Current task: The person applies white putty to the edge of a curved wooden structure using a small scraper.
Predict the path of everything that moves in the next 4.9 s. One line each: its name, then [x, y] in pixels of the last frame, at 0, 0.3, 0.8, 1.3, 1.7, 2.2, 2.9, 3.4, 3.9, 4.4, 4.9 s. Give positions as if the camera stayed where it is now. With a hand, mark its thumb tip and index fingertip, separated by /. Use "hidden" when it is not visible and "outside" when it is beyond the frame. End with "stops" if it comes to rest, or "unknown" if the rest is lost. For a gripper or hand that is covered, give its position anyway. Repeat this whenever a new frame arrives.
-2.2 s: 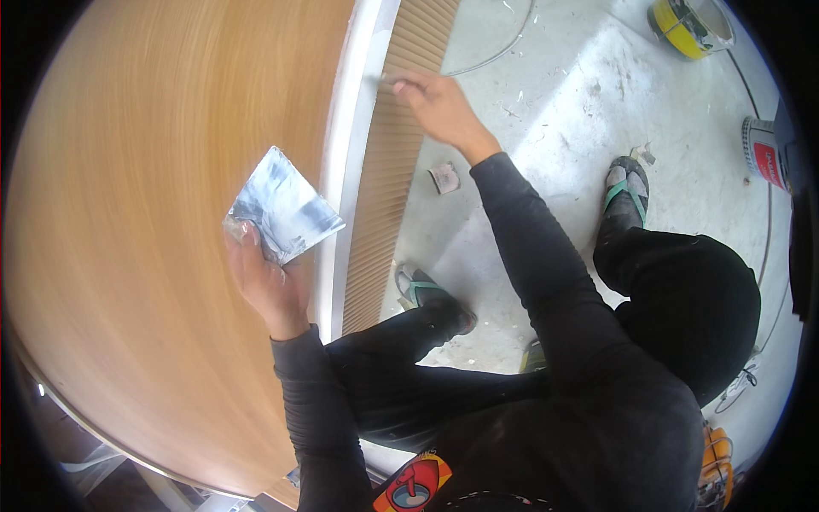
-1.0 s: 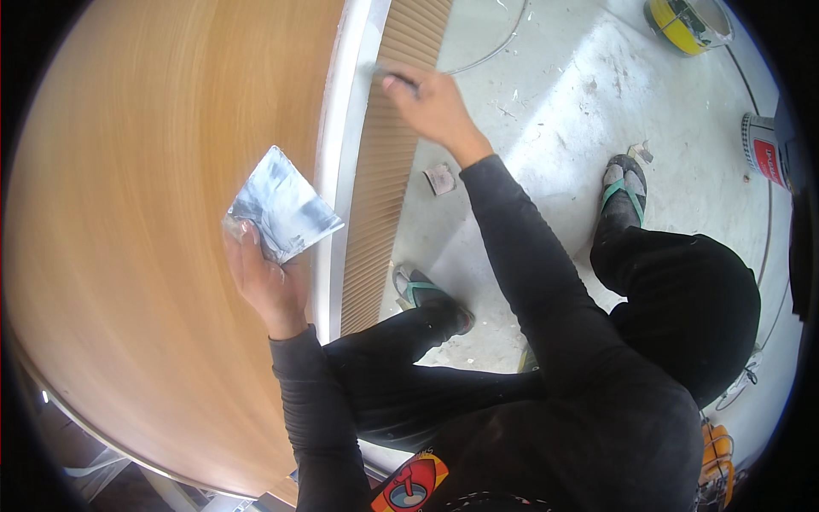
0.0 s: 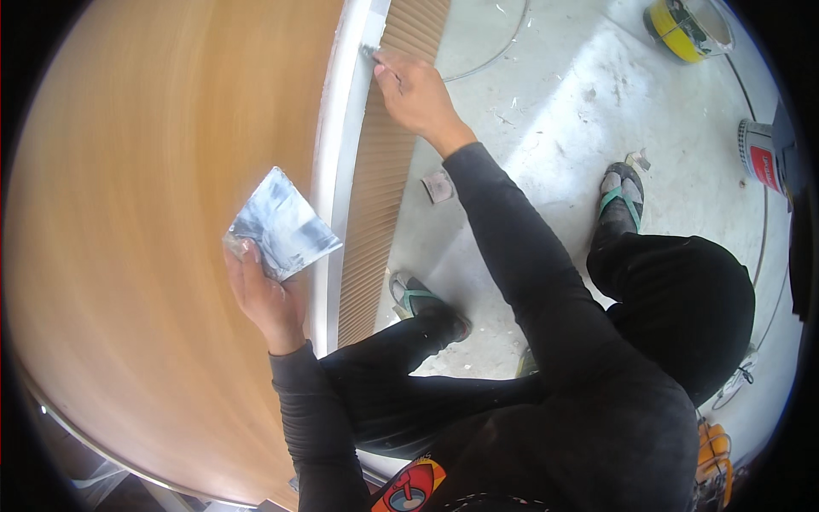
wide metal putty scraper: [280, 224] [289, 218] [277, 235] [279, 234] [278, 234] [282, 233] [276, 232] [277, 233] [275, 233] [273, 257] [257, 257]
small dark putty scraper: [375, 55] [422, 10] [393, 30] [349, 87] [388, 15] [389, 5] [383, 8] outside [345, 90] [264, 223] [401, 61]
left hand: [243, 243]/[247, 219] [250, 235]/[253, 213] [241, 255]/[243, 231] [244, 253]/[246, 227] [243, 252]/[247, 227] [249, 250]/[251, 229] [242, 250]/[243, 227] [247, 251]/[247, 231] [240, 250]/[242, 227] [241, 253]/[253, 219] [221, 288]/[219, 240]
right hand: [383, 63]/[382, 50] [417, 18]/outside [386, 45]/[387, 29] [366, 87]/[360, 70] [378, 32]/[385, 19] [382, 21]/[384, 10] [373, 26]/[388, 17] [388, 1]/outside [359, 104]/[353, 93] [311, 254]/[284, 235] [423, 86]/[402, 70]

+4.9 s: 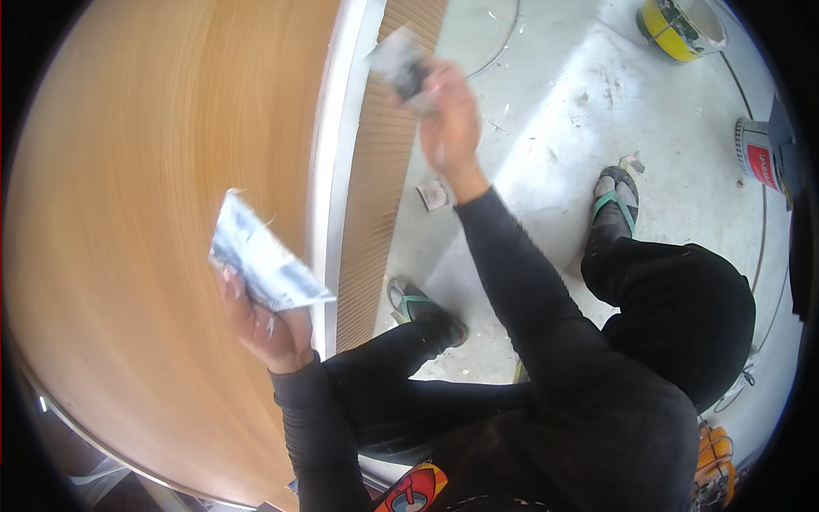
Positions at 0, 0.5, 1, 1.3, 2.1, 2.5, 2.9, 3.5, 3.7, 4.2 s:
wide metal putty scraper: [260, 256] [271, 257] [277, 250] [277, 255] [259, 275] [266, 270] [270, 267] [277, 267] [278, 262] [254, 242]
small dark putty scraper: [403, 67] [396, 72] [372, 157] [313, 231] [388, 83] [353, 133] [387, 71] [360, 112] [370, 124] [285, 236]
left hand: [224, 287]/[222, 239] [237, 276]/[237, 242] [248, 272]/[247, 251] [253, 276]/[252, 256] [236, 305]/[229, 288] [243, 299]/[234, 282] [240, 297]/[239, 277] [243, 295]/[246, 273] [257, 287]/[243, 270] [248, 267]/[246, 246]
right hand: [424, 91]/[403, 76] [424, 62]/[404, 55] [389, 148]/[368, 141] [342, 255]/[313, 238] [368, 109]/[375, 89] [355, 158]/[354, 139] [383, 82]/[382, 63] [366, 128]/[362, 110] [374, 135]/[366, 119] [320, 272]/[292, 249]

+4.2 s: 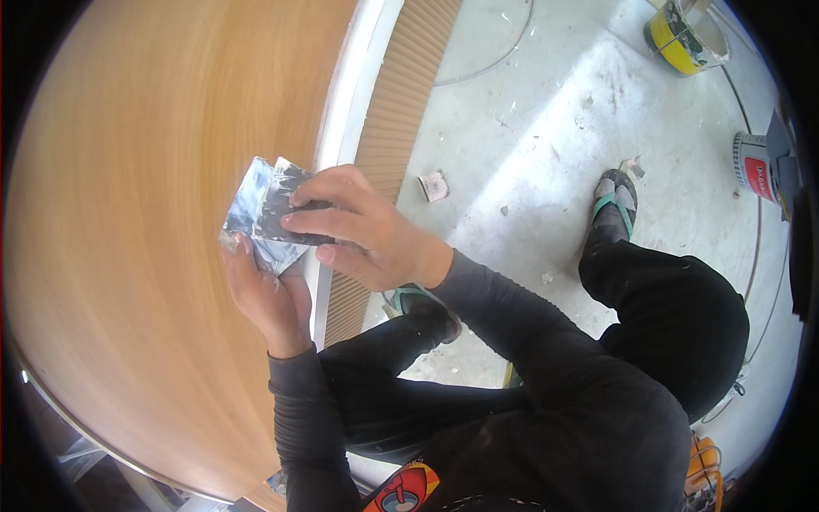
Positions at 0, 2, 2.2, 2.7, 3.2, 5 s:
wide metal putty scraper: [252, 215] [203, 311] [205, 351] [277, 372] [185, 288] [271, 203]
small dark putty scraper: [289, 205] [270, 453] [267, 445] [372, 192] [410, 179] [441, 217]
left hand: [244, 241]/[243, 220] [224, 314]/[237, 302] [223, 344]/[244, 352] [227, 356]/[264, 364] [174, 278]/[200, 294] [256, 232]/[260, 185]
right hand: [323, 245]/[296, 218] [316, 458]/[282, 463] [318, 458]/[287, 467] [413, 240]/[369, 174] [419, 187]/[410, 181] [440, 182]/[418, 179]

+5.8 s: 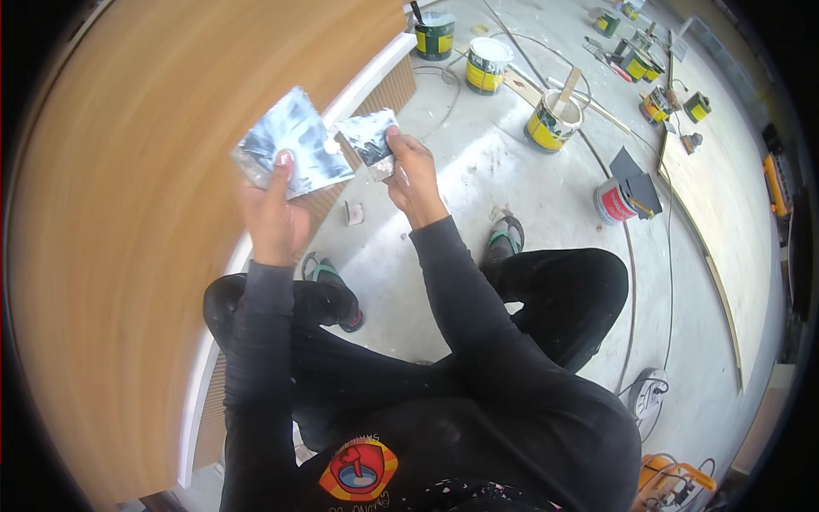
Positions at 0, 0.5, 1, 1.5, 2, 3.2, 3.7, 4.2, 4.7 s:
wide metal putty scraper: [293, 145] [299, 155] [298, 152] [287, 146] [292, 162] [287, 165] [288, 169] [296, 173] [290, 163]
small dark putty scraper: [371, 141] [362, 132] [337, 179] [383, 142] [346, 169] [351, 160] [346, 162] [337, 200] [390, 163]
left hand: [290, 151]/[282, 130] [306, 154]/[300, 141] [315, 161]/[311, 153] [292, 148]/[287, 139] [291, 159]/[287, 149] [302, 163]/[295, 151] [305, 168]/[298, 158] [311, 176]/[311, 172] [298, 164]/[294, 158]
right hand: [389, 127]/[380, 132] [355, 144]/[368, 121] [343, 178]/[340, 163] [390, 146]/[386, 129] [355, 167]/[349, 148] [348, 159]/[359, 139] [347, 166]/[351, 148] [337, 190]/[336, 172] [385, 168]/[383, 163]

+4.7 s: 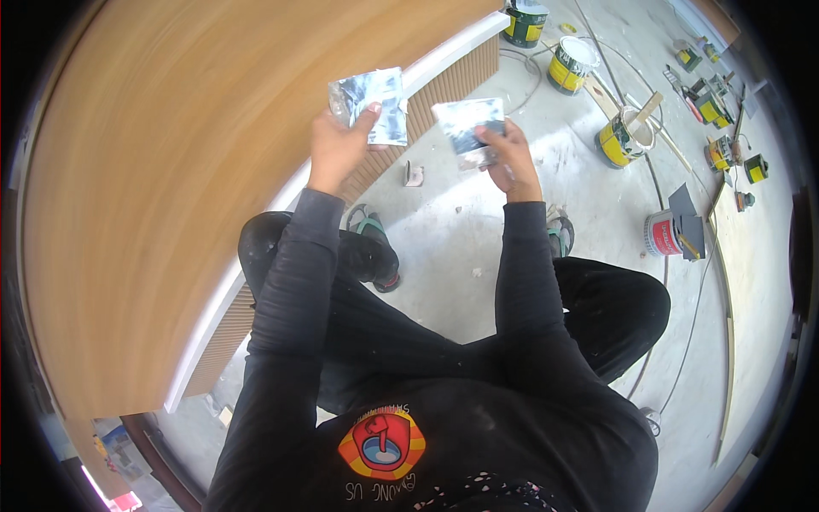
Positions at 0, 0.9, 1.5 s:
small dark putty scraper: [470, 129] [455, 101] [467, 100]
right hand: [465, 134]/[461, 129] [455, 110]/[464, 98] [467, 101]/[470, 95]

